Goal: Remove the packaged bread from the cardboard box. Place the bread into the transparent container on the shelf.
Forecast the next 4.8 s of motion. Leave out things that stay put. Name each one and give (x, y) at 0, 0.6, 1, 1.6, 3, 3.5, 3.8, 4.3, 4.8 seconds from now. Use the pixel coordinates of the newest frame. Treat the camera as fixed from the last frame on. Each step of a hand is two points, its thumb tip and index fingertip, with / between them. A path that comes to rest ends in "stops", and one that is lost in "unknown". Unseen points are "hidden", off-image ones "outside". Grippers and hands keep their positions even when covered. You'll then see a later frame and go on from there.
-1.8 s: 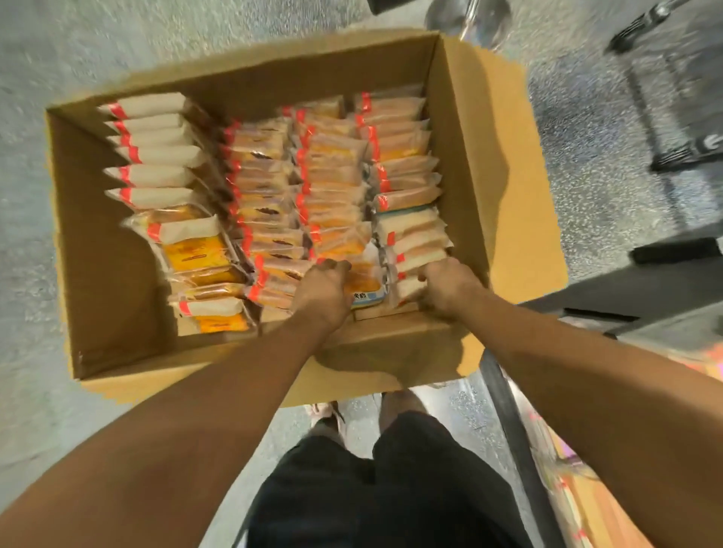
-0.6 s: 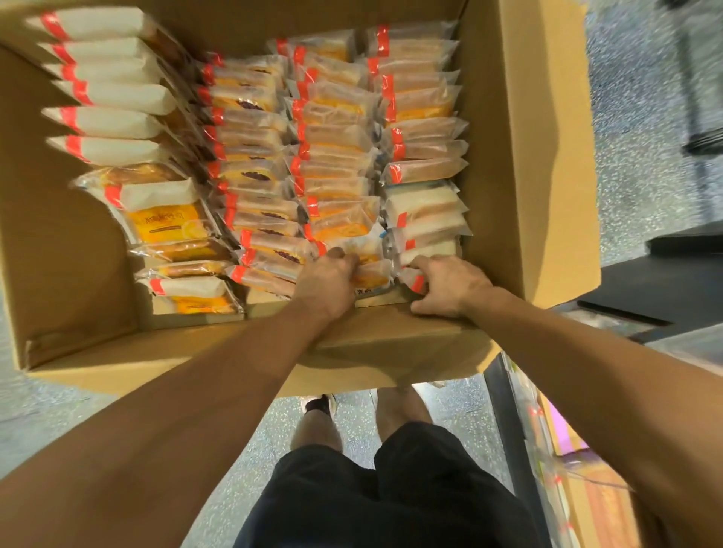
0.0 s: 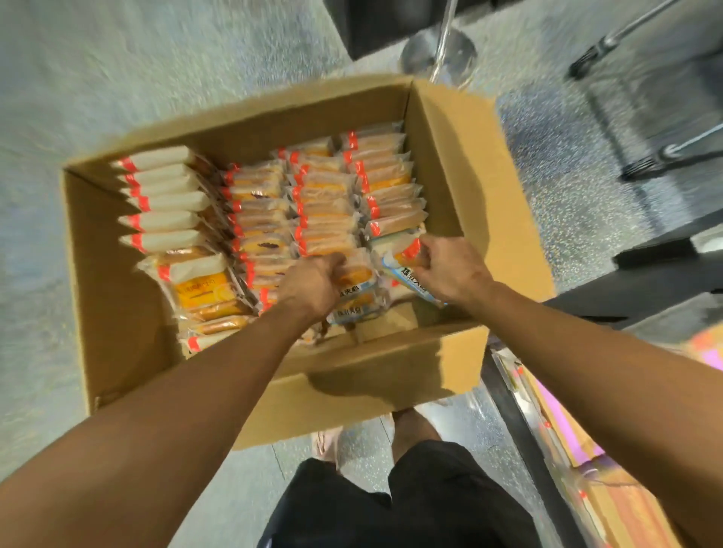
blue-label packaged bread: (350, 275) (606, 418) hidden hidden hidden hidden hidden hidden hidden
blue-label packaged bread: (409, 267) outside hidden hidden hidden hidden hidden hidden hidden
left hand: (333, 284)/(343, 262) (589, 417)/(624, 404) unknown
right hand: (419, 266)/(421, 260) outside unknown

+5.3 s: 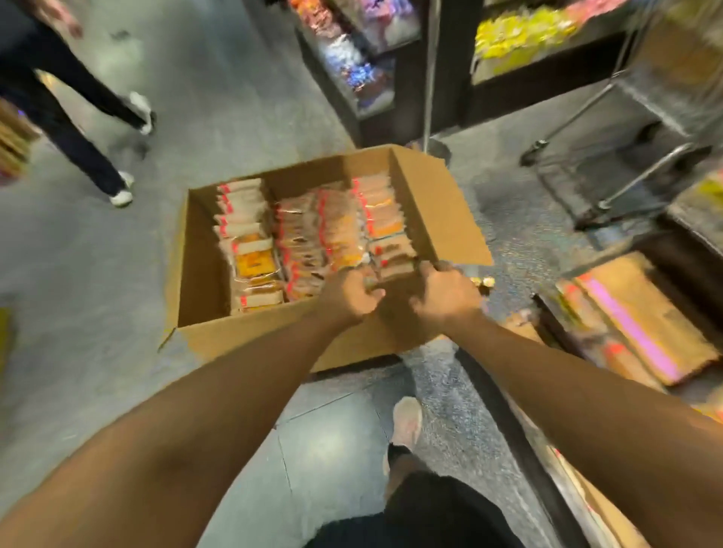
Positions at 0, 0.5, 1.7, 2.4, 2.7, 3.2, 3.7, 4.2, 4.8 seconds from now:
blue-label packaged bread: hidden (353, 257) (358, 271) (366, 224) (430, 209) outside hidden outside outside
blue-label packaged bread: hidden (386, 249) (386, 266) (398, 214) (468, 213) outside hidden hidden hidden
left hand: (384, 292)/(371, 278) (349, 257)/(343, 245) (354, 276)/(350, 268) (353, 230)/(356, 225) (420, 212)/(422, 205) outside unknown
right hand: (412, 298)/(424, 276) (388, 254)/(392, 250) (390, 265)/(396, 268) (404, 220)/(410, 209) (479, 217)/(486, 213) outside unknown

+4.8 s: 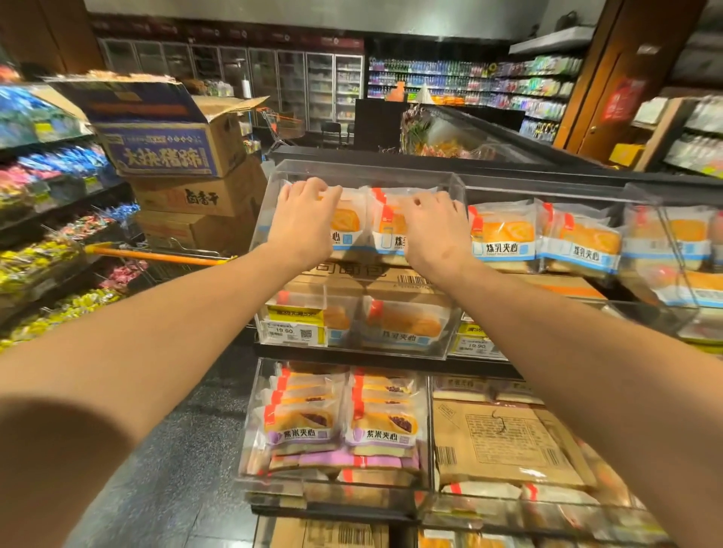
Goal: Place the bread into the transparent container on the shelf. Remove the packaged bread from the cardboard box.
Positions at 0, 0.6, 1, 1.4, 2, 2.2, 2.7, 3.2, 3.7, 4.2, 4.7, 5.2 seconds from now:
blue-label packaged bread: (341, 221) (326, 225) stops
blue-label packaged bread: hidden hidden outside outside outside outside outside outside outside outside (644, 281) (567, 249)
blue-label packaged bread: hidden hidden outside outside outside outside outside outside outside outside (695, 272) (619, 243)
left hand: (331, 241)/(337, 186) (258, 451)/(248, 416) outside outside outside outside outside outside outside outside (563, 276)/(559, 238) (523, 253)/(529, 226)
right hand: (414, 237)/(408, 206) (318, 441)/(308, 397) outside outside outside outside outside outside outside outside outside (625, 250)/(606, 205)

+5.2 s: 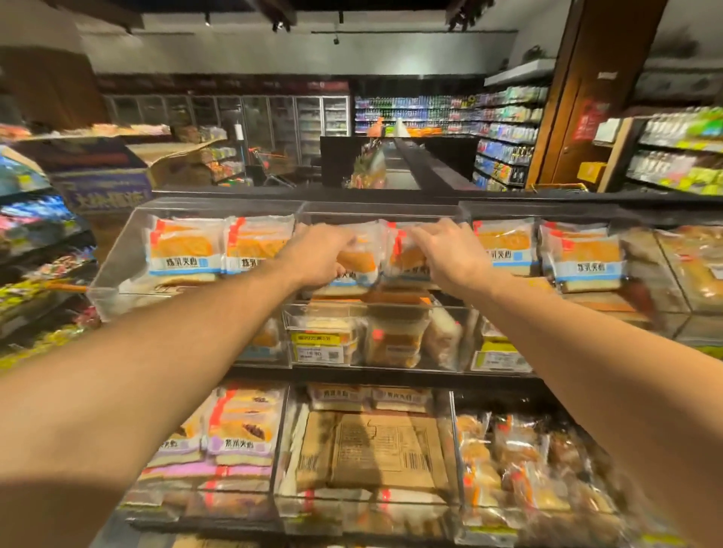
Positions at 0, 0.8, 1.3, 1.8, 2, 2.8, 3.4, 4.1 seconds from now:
left hand: (343, 267)/(348, 243) (359, 272)/(355, 239) (280, 423)/(267, 396) outside outside outside outside outside
right hand: (426, 260)/(407, 222) (422, 275)/(416, 246) (333, 419)/(333, 389) outside outside outside outside outside

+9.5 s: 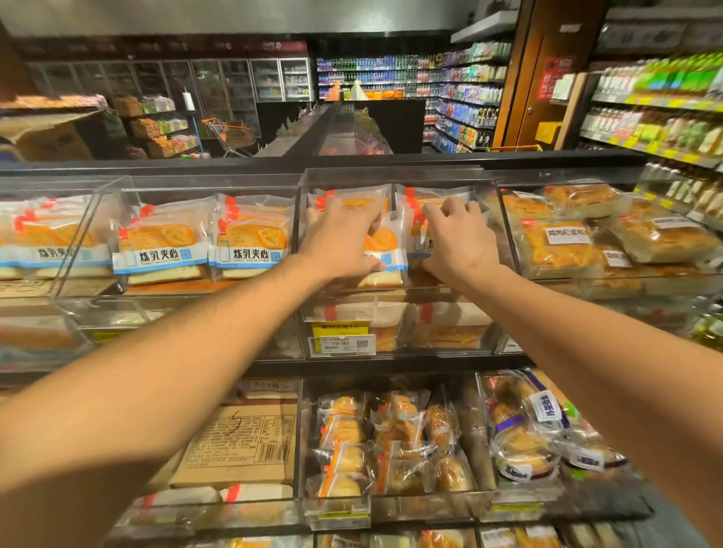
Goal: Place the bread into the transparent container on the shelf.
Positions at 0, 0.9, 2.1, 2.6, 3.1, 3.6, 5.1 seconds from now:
blue-label packaged bread: (373, 249) (355, 266) (359, 235) (366, 235) (363, 234) (361, 233) (359, 300)
blue-label packaged bread: (433, 232) (450, 232) (433, 246) (445, 232) (434, 230) (440, 230) (464, 260)
left hand: (384, 264)/(371, 231) (372, 254)/(360, 231) (351, 252)/(357, 219) (364, 254)/(364, 230) (375, 258)/(374, 256) (388, 261)/(385, 245) (403, 386)/(375, 335)
right hand: (428, 259)/(428, 212) (373, 291)/(382, 234) (406, 285)/(421, 213) (420, 248)/(441, 202) (419, 264)/(444, 214) (434, 259)/(430, 224) (443, 429)/(455, 346)

